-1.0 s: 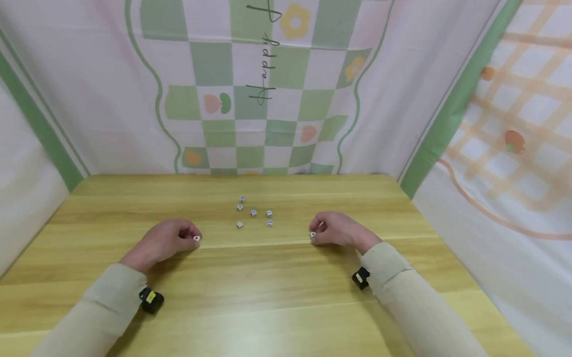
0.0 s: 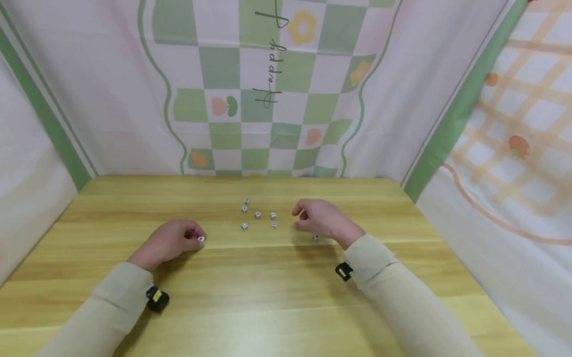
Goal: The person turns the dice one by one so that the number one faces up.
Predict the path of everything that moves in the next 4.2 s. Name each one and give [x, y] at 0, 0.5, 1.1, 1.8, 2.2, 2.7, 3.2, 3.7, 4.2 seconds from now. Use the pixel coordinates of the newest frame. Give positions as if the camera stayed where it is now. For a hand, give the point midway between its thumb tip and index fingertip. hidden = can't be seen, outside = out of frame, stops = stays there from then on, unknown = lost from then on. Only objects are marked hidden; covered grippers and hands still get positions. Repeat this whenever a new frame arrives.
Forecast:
small white die: [273, 224] [273, 224] [273, 224] [272, 224] [272, 225] [271, 226] [273, 230] [274, 234] [276, 238]
right hand: [306, 220] [293, 220] [283, 223] [282, 225] [283, 226] [283, 228] [283, 232] [282, 237] [284, 239]

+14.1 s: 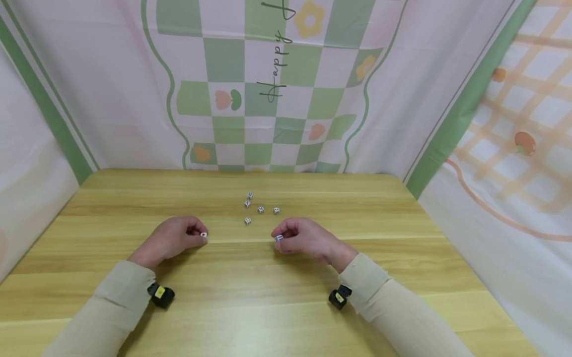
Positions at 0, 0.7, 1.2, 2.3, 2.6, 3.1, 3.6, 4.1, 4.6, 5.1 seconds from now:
small white die: [279, 238] [279, 239] [276, 240] [278, 241] [278, 241] [276, 241] [278, 241] [280, 240] [283, 239] [295, 237]
right hand: [286, 242] [286, 244] [285, 243] [285, 244] [285, 244] [285, 245] [285, 244] [286, 244] [292, 243] [304, 242]

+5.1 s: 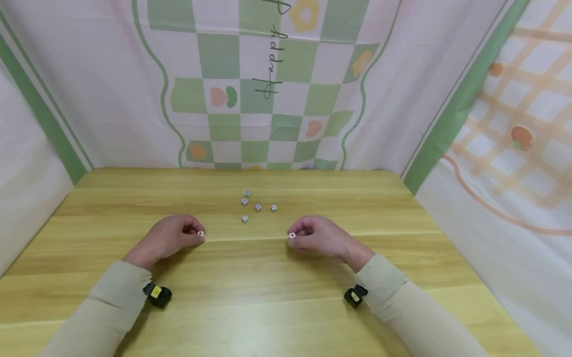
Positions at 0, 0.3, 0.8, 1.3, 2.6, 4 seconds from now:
small white die: [292, 235] [306, 230] [319, 223] [328, 222] [323, 228] [322, 229]
right hand: [301, 239] [315, 234] [328, 227] [337, 225] [333, 232] [332, 231]

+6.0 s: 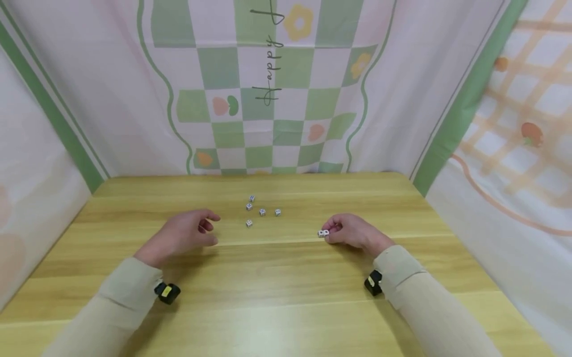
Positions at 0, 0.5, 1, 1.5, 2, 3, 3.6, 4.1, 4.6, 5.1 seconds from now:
small white die: [249, 223] [249, 223] [249, 223] [250, 224] [251, 225] [256, 232] [259, 240] [263, 248] [265, 253] [266, 251]
left hand: [231, 230] [256, 226] [261, 223] [263, 226] [263, 228] [270, 233] [274, 240] [279, 248] [281, 254] [282, 254]

